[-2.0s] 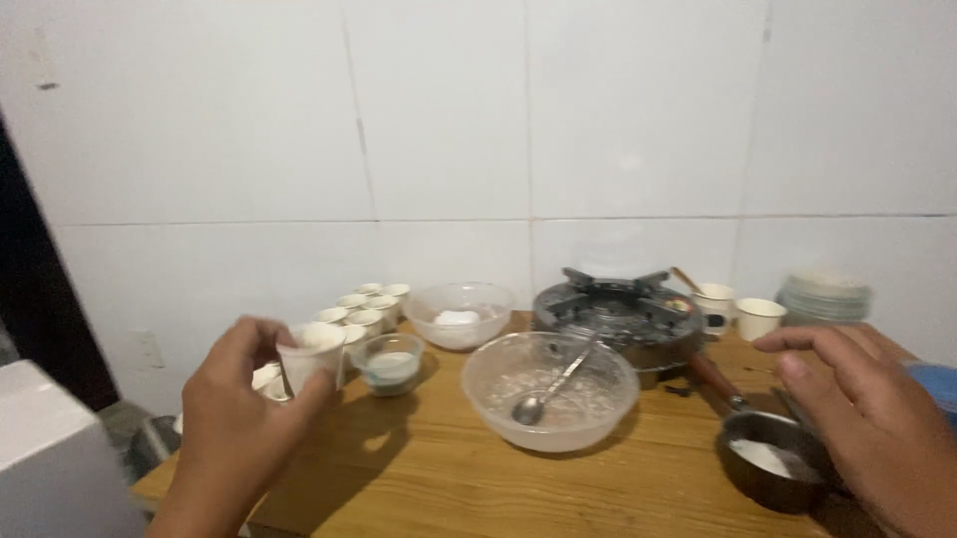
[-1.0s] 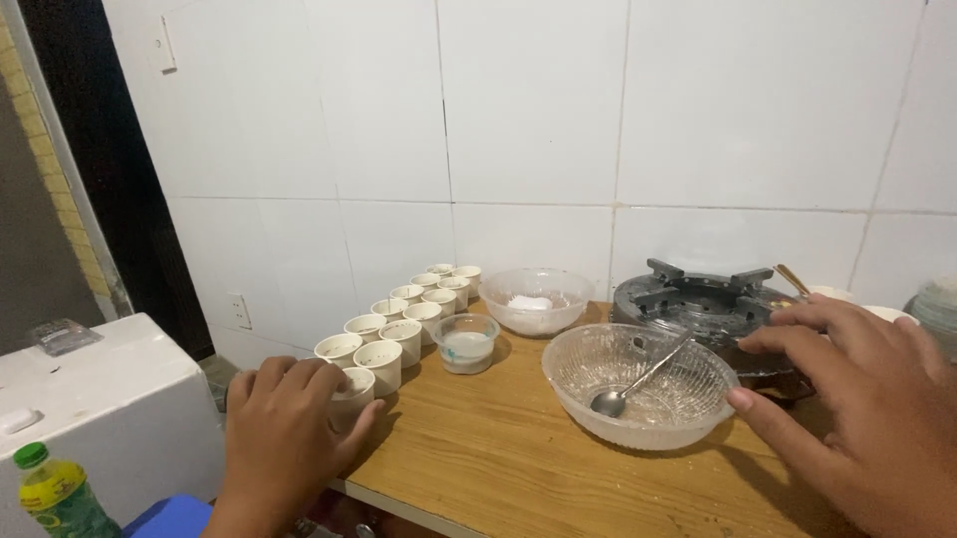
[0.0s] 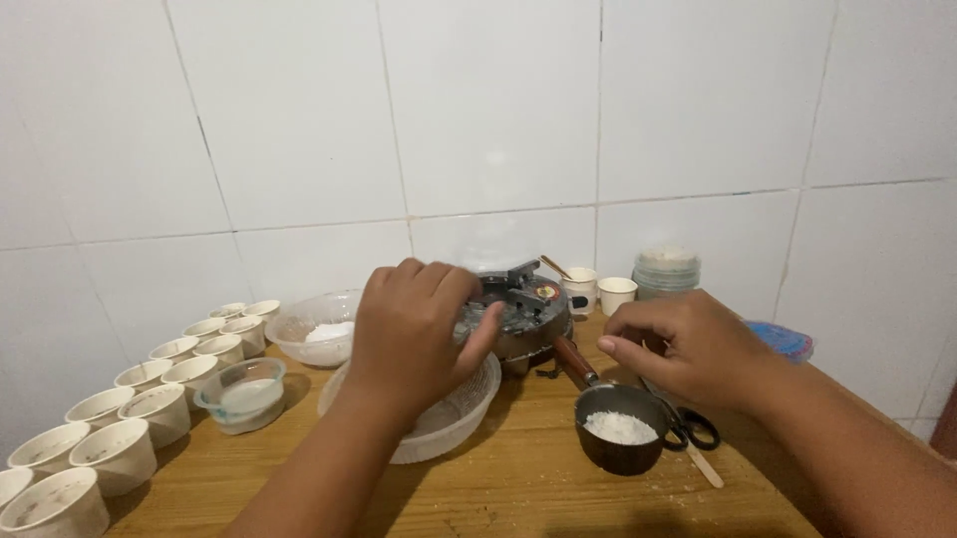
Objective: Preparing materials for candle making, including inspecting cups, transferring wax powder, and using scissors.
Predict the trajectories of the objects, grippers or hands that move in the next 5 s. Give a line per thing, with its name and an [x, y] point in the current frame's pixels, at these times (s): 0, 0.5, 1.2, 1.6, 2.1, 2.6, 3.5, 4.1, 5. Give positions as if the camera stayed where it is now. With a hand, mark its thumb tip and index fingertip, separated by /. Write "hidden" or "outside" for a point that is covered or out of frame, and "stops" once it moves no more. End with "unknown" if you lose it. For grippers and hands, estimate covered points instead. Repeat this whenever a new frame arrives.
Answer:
clear ribbed bowl: [441, 418] [441, 418] [438, 397] [448, 406] [471, 414] [468, 428] [506, 457] [475, 451] [477, 449]
metal spoon: [430, 401] [430, 401] [448, 402] [454, 409] [475, 405] [494, 437] [533, 469] [504, 462] [506, 466]
small saucepan of white powder: [621, 427] [621, 427] [621, 427] [621, 427] [629, 426] [630, 423] [597, 351] [607, 425] [611, 435]
left hand: [495, 306]/[472, 298] [411, 301]/[398, 305] [402, 338]/[396, 337] [407, 362]/[412, 357] [420, 347]/[438, 332] [416, 381]/[435, 381] [442, 411]/[474, 401] [426, 396]/[454, 393] [434, 314]/[431, 281]
right hand: [609, 338]/[603, 343] [619, 348]/[606, 354] [647, 367]/[586, 364] [645, 377]/[585, 387] [660, 363]/[606, 386] [664, 370]/[601, 364] [656, 333]/[650, 321] [636, 387]/[625, 373] [604, 311]/[594, 305]

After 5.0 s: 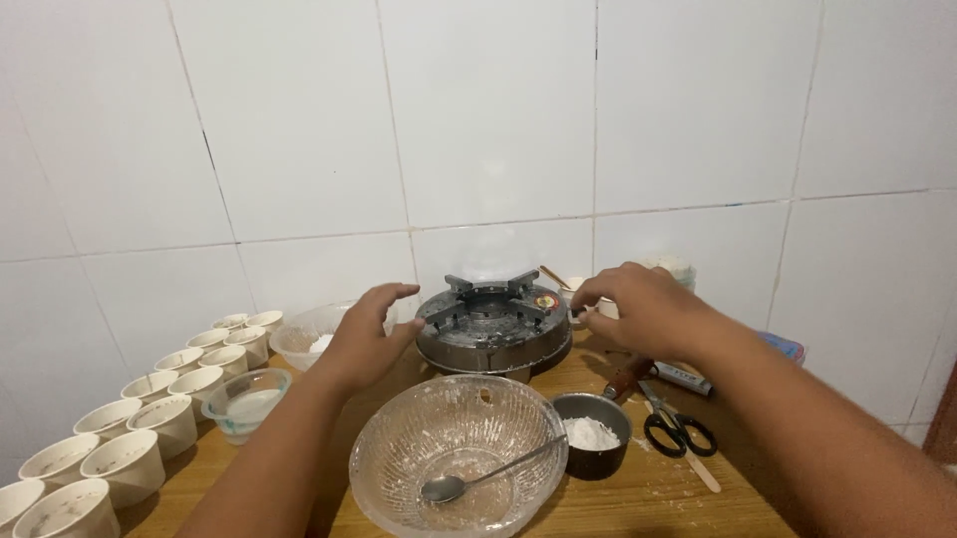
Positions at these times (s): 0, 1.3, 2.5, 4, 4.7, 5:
clear ribbed bowl: [458, 457] [458, 457] [458, 457] [459, 462] [421, 414] [348, 283]
clear bowl with white wax block: [308, 338] [308, 338] [340, 287] [451, 455] [413, 409] [344, 274]
metal spoon: [489, 474] [489, 474] [489, 474] [523, 346] [479, 337] [377, 231]
left hand: [419, 321]/[416, 287] [411, 415]/[398, 419] [322, 314]/[341, 313] [354, 505]/[398, 479] [351, 461]/[340, 448] [318, 312]/[314, 285]
right hand: [588, 318]/[579, 312] [587, 335]/[581, 331] [539, 429]/[534, 422] [570, 305]/[572, 318] [567, 316]/[565, 334] [582, 327]/[584, 334]

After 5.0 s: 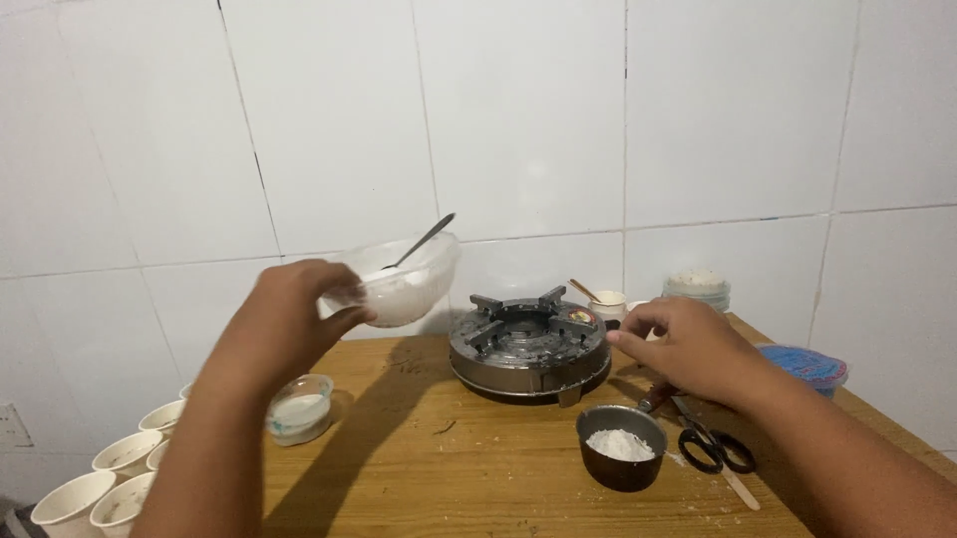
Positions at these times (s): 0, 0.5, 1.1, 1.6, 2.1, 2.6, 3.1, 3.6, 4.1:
clear ribbed bowl: [392, 291] [395, 335] [402, 343] [379, 352] stops
clear bowl with white wax block: [392, 282] [392, 326] [399, 334] [378, 343] stops
metal spoon: [419, 244] [395, 297] [377, 306] [371, 322] stops
small saucepan of white powder: [622, 445] [622, 445] [622, 445] [622, 445] [617, 449] [540, 469] [402, 468] [406, 434] hidden
small white and blue tube: hidden [729, 399] [729, 399] [729, 399] [729, 399] [729, 399] [713, 392] [700, 386] [688, 381]
black-handled scissors: [709, 442] [709, 442] [709, 442] [709, 442] [709, 442] [709, 442] [709, 442] [724, 429] [755, 437]
left hand: [363, 319]/[359, 294] [376, 359]/[380, 338] [385, 372]/[382, 353] [490, 342]/[469, 321] [577, 456]/[587, 365] [530, 514]/[561, 409] [414, 503]/[422, 391] [426, 466]/[417, 394] [522, 374]/[466, 336]
right hand: [616, 338]/[618, 345] [636, 361]/[638, 368] [632, 387]/[633, 398] [629, 377]/[637, 405] [655, 416]/[619, 417] [631, 357]/[615, 348] [674, 418]/[695, 406] [674, 391]/[707, 397] [701, 415]/[726, 401]

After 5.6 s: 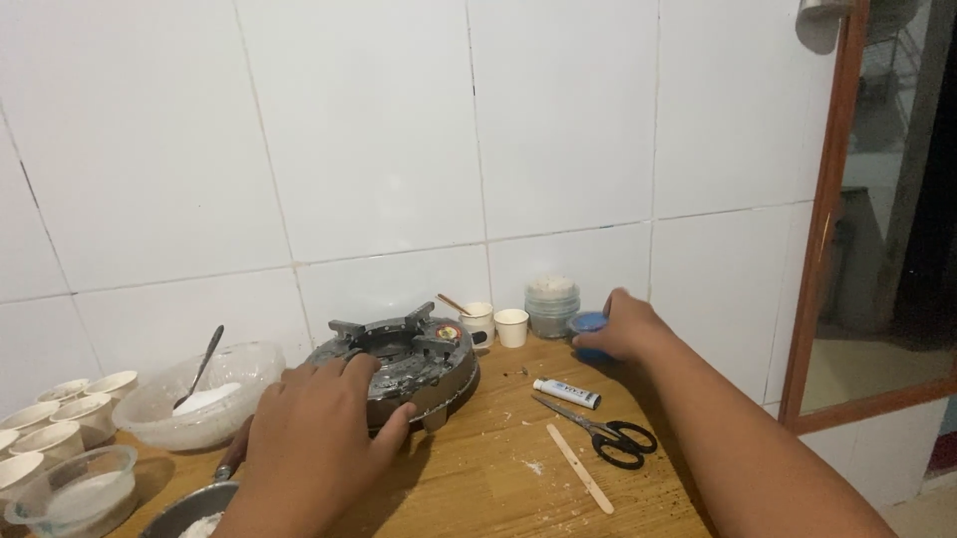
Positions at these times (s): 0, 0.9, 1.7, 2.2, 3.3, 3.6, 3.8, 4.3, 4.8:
small white and blue tube: [567, 393] [567, 335] [589, 321] stops
short dark wick piece: [514, 374] [514, 374] [514, 374] [514, 374] [608, 292] [606, 306] [606, 307] [608, 315] hidden
left hand: [407, 409]/[368, 376] [434, 414]/[410, 403] [430, 415]/[407, 415] [424, 413]/[407, 410] [422, 411]/[403, 415] [418, 410]/[399, 408] [420, 411]/[400, 415] [413, 406]/[395, 407] [408, 405]/[390, 403]
right hand: [572, 343]/[609, 320] [576, 339]/[579, 331] [576, 319]/[591, 327] [568, 367]/[549, 373] [615, 298]/[620, 308] [616, 308]/[612, 316] [616, 309]/[611, 317] [626, 304]/[623, 311] [578, 429]/[599, 417]

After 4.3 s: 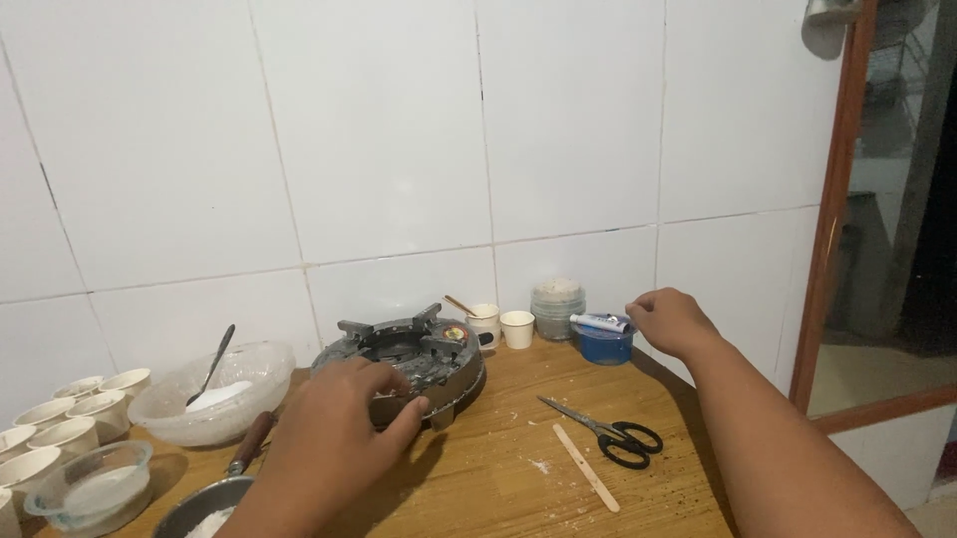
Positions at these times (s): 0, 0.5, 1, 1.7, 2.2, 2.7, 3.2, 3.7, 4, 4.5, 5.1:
black-handled scissors: [612, 435] [613, 434] [600, 411] [414, 324] [403, 365] [408, 374] [383, 361] [344, 315] [338, 336] [328, 343] [325, 343]
flat wooden craft stick: [586, 468] [586, 468] [586, 468] [586, 468] [590, 468] [480, 386] [531, 324] [548, 351] [554, 361] [522, 387] [521, 375]
left hand: [423, 404]/[406, 406] [419, 403]/[400, 402] [445, 425]/[436, 423] [395, 354]/[407, 360] [400, 364]/[409, 365] [419, 371]/[421, 383] [393, 361]/[400, 372] [345, 319]/[349, 311] [344, 347]/[343, 338] [336, 353]/[334, 341] [333, 353]/[327, 337]
right hand: [632, 307]/[629, 314] [584, 430]/[605, 417] [575, 378]/[593, 388] [509, 413]/[563, 404] [557, 451]/[579, 447] [478, 360]/[485, 372] [531, 298]/[536, 308] [573, 355]/[583, 354] [555, 365]/[577, 363] [548, 389]/[540, 400] [543, 377]/[548, 388]

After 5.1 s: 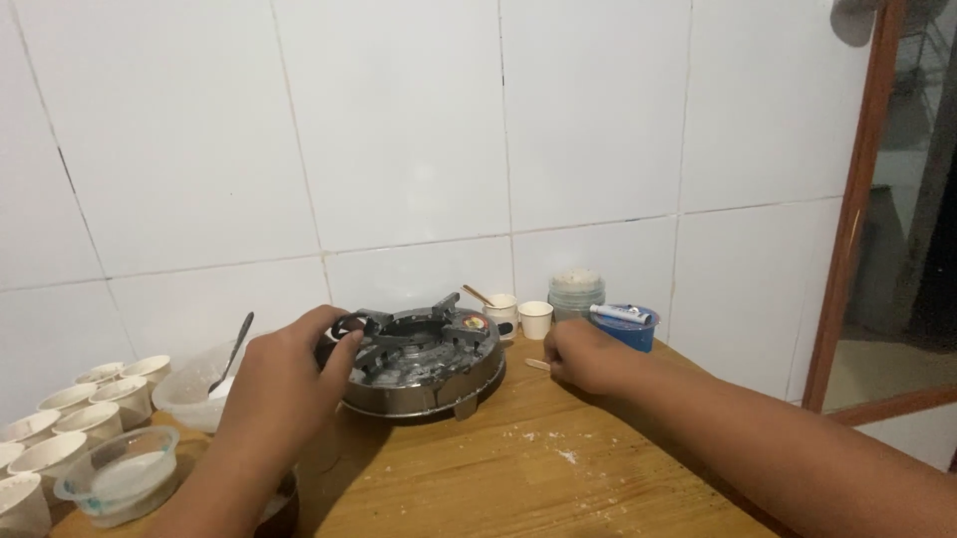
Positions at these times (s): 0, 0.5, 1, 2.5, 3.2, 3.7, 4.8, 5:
flat wooden craft stick: [540, 365] [522, 368] [520, 424] [641, 396] [606, 377] [590, 388] [551, 361] [540, 371]
right hand: [560, 367]/[565, 379] [543, 368]/[544, 381] [555, 423]/[554, 443] [655, 403]/[681, 407] [589, 375]/[614, 404] [602, 400]/[613, 404] [562, 364]/[575, 376] [552, 367]/[560, 367]

